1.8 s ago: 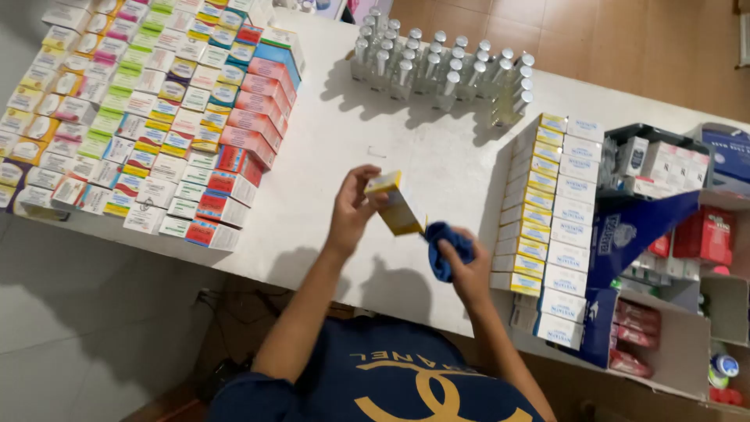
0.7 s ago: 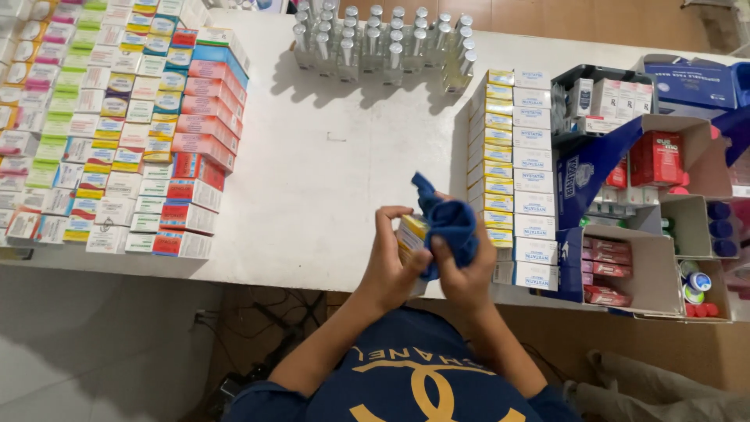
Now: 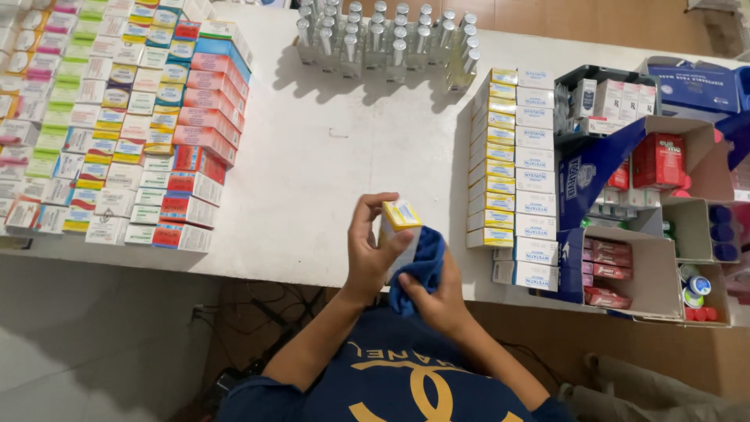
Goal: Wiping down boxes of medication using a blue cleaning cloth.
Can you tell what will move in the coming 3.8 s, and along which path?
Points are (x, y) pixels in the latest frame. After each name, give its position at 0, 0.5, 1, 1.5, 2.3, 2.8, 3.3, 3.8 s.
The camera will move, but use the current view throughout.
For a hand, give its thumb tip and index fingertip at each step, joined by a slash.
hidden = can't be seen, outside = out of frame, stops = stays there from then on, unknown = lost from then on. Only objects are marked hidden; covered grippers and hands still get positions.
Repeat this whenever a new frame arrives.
blue cleaning cloth: (420, 270) (409, 266) (423, 251) (449, 238) (459, 237) (446, 293) (472, 295) (463, 295)
yellow and white medicine box: (401, 231) (369, 237) (391, 236) (406, 225) (421, 223) (459, 244) (504, 240) (503, 245)
left hand: (418, 232)/(399, 195) (335, 233)/(382, 184) (408, 276)/(392, 208) (435, 246)/(394, 188) (416, 238)/(401, 194) (438, 252)/(447, 231) (486, 253)/(490, 234) (483, 264)/(479, 245)
right hand: (395, 277)/(411, 244) (377, 283)/(394, 232) (404, 252)/(408, 238) (435, 244)/(446, 221) (454, 221)/(453, 221) (454, 261)/(449, 276) (463, 288)/(473, 282) (455, 290)/(467, 283)

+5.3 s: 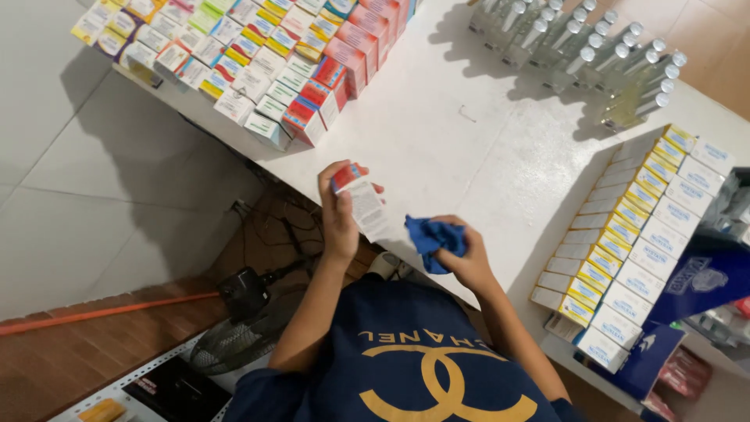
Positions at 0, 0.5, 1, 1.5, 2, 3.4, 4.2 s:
blue cleaning cloth: (435, 240) (468, 236) (488, 239) (508, 242) (514, 247) (528, 270) (523, 239)
red and white medicine box: (361, 199) (427, 209) (447, 216) (465, 233) (465, 251) (476, 241) (541, 183)
left hand: (343, 192)/(344, 160) (436, 220)/(441, 188) (482, 233)/(468, 194) (489, 239)/(494, 204) (468, 214)/(506, 214) (506, 214)/(535, 187) (568, 208)/(570, 160)
right hand: (428, 256)/(427, 229) (437, 244)/(463, 205) (446, 248)/(465, 225) (474, 246)/(487, 232) (487, 239)/(494, 238) (496, 283)/(519, 240) (502, 237)/(522, 227)

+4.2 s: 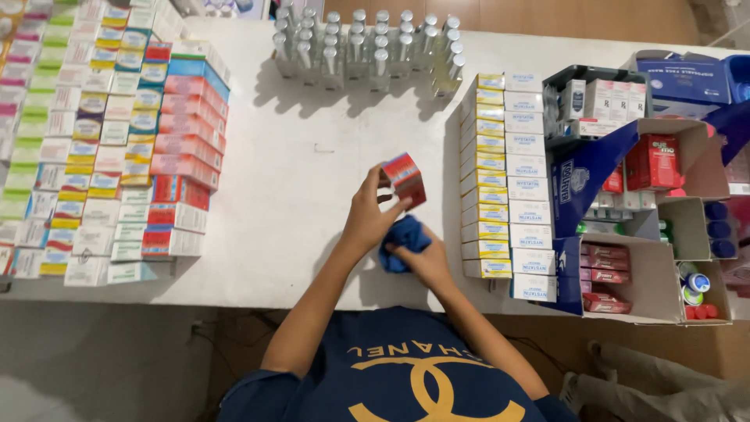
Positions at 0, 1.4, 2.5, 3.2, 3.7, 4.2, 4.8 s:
blue cleaning cloth: (403, 241) (394, 238) (281, 296) (344, 280) (475, 287) (471, 306) (419, 330)
red and white medicine box: (403, 182) (450, 96) stops
red and white medicine box: (171, 244) (171, 244) (175, 245) (325, 269) (434, 268) (448, 276) (413, 274)
left hand: (409, 203)/(387, 165) (431, 139)/(427, 108) (168, 264)/(138, 267) (318, 296)/(301, 259) (467, 296)/(445, 244) (456, 281)/(482, 239) (392, 259)/(433, 238)
right hand: (383, 251)/(400, 231) (386, 241)/(392, 225) (287, 309)/(269, 293) (329, 289)/(333, 255) (459, 291)/(469, 266) (447, 318)/(467, 290) (391, 330)/(396, 296)

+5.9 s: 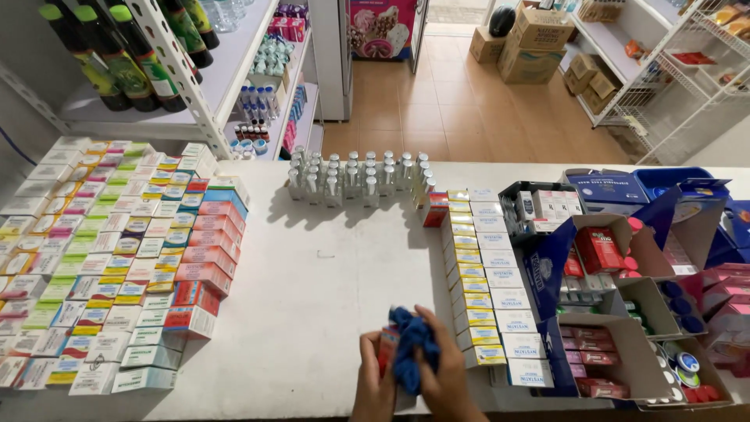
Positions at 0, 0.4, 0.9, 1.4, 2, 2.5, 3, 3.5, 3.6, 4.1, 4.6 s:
blue cleaning cloth: (412, 347) (424, 347) (418, 362) (422, 352) (435, 314) (403, 330) (378, 356) (381, 350) (381, 349) (385, 350) (379, 347)
red and white medicine box: (390, 349) (391, 351) (386, 328) (385, 347) (406, 352) (375, 327) (413, 260) (439, 226) (440, 224) (439, 225) (433, 227)
left hand: (395, 351)/(391, 337) (417, 381)/(394, 350) (393, 339)/(385, 313) (425, 377)/(381, 325) (406, 360)/(396, 316) (372, 333)/(363, 299) (416, 277)/(406, 245) (438, 235)/(427, 213) (440, 233)/(429, 213) (427, 244)/(425, 219) (393, 260)/(388, 244)
right hand: (420, 355)/(419, 311) (428, 354)/(435, 317) (417, 360)/(416, 327) (416, 360)/(421, 334) (428, 315)/(435, 282) (399, 337)/(401, 293) (375, 357)/(381, 332) (376, 348)/(382, 327) (373, 346)/(382, 327) (378, 346)/(383, 324) (374, 347)/(380, 321)

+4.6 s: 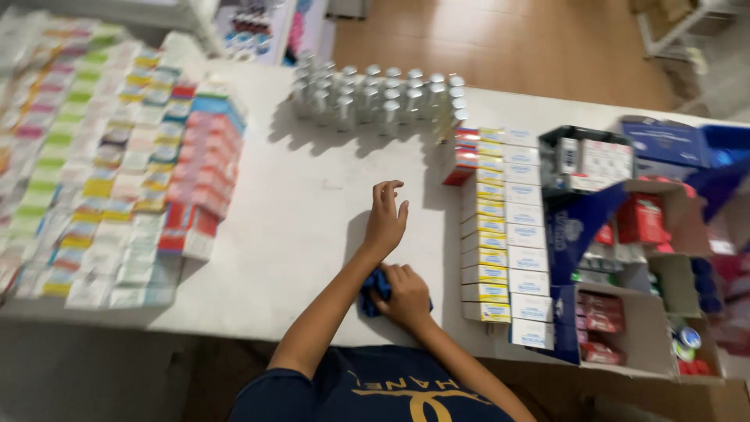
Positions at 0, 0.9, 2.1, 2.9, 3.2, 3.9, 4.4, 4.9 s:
blue cleaning cloth: (376, 292) (254, 334) (334, 320) (325, 306) (333, 303) (342, 286) (351, 281) (360, 294)
red and white medicine box: (185, 241) (167, 259) (300, 277) (297, 282) (320, 301) (333, 301) (336, 293) (336, 288)
left hand: (404, 205)/(402, 186) (189, 266)/(143, 257) (302, 316)/(252, 275) (309, 308)/(264, 258) (318, 318)/(312, 278) (307, 307)/(336, 280) (347, 319)/(309, 271) (319, 306)/(336, 271)
right hand: (371, 291)/(381, 266) (261, 340)/(243, 337) (332, 319)/(332, 295) (329, 315)/(327, 308) (335, 314)/(338, 304) (341, 288)/(343, 254) (360, 269)/(354, 270) (359, 287)/(358, 259)

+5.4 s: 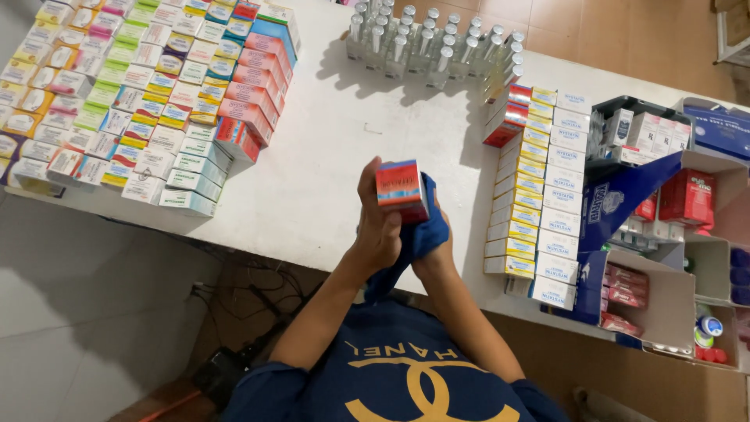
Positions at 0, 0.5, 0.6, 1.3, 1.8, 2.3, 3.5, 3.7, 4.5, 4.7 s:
blue cleaning cloth: (416, 237) (417, 244) (421, 244) (421, 248) (422, 249) (415, 251) (336, 227) (371, 244) (404, 219) (432, 206)
red and white medicine box: (401, 191) (440, 192) (446, 183) (504, 148) stops
red and white medicine box: (238, 138) (238, 138) (238, 138) (238, 138) (238, 138) (238, 138) (310, 189) (323, 211) (388, 239) (408, 248)
left hand: (393, 216)/(372, 161) (437, 204)/(436, 170) (441, 195)/(443, 161) (508, 160)/(500, 122) (510, 166)/(506, 123) (485, 161)/(485, 124) (306, 186)/(280, 165) (295, 201)/(299, 176) (386, 212)/(384, 189) (434, 258)/(417, 214)
right hand: (427, 195)/(407, 184) (447, 203)/(435, 205) (432, 214)/(432, 213) (416, 227)/(427, 231) (416, 226)/(427, 231) (406, 228)/(421, 227) (336, 258)/(334, 234) (362, 254)/(369, 238) (385, 251)/(391, 229) (417, 215)/(434, 197)

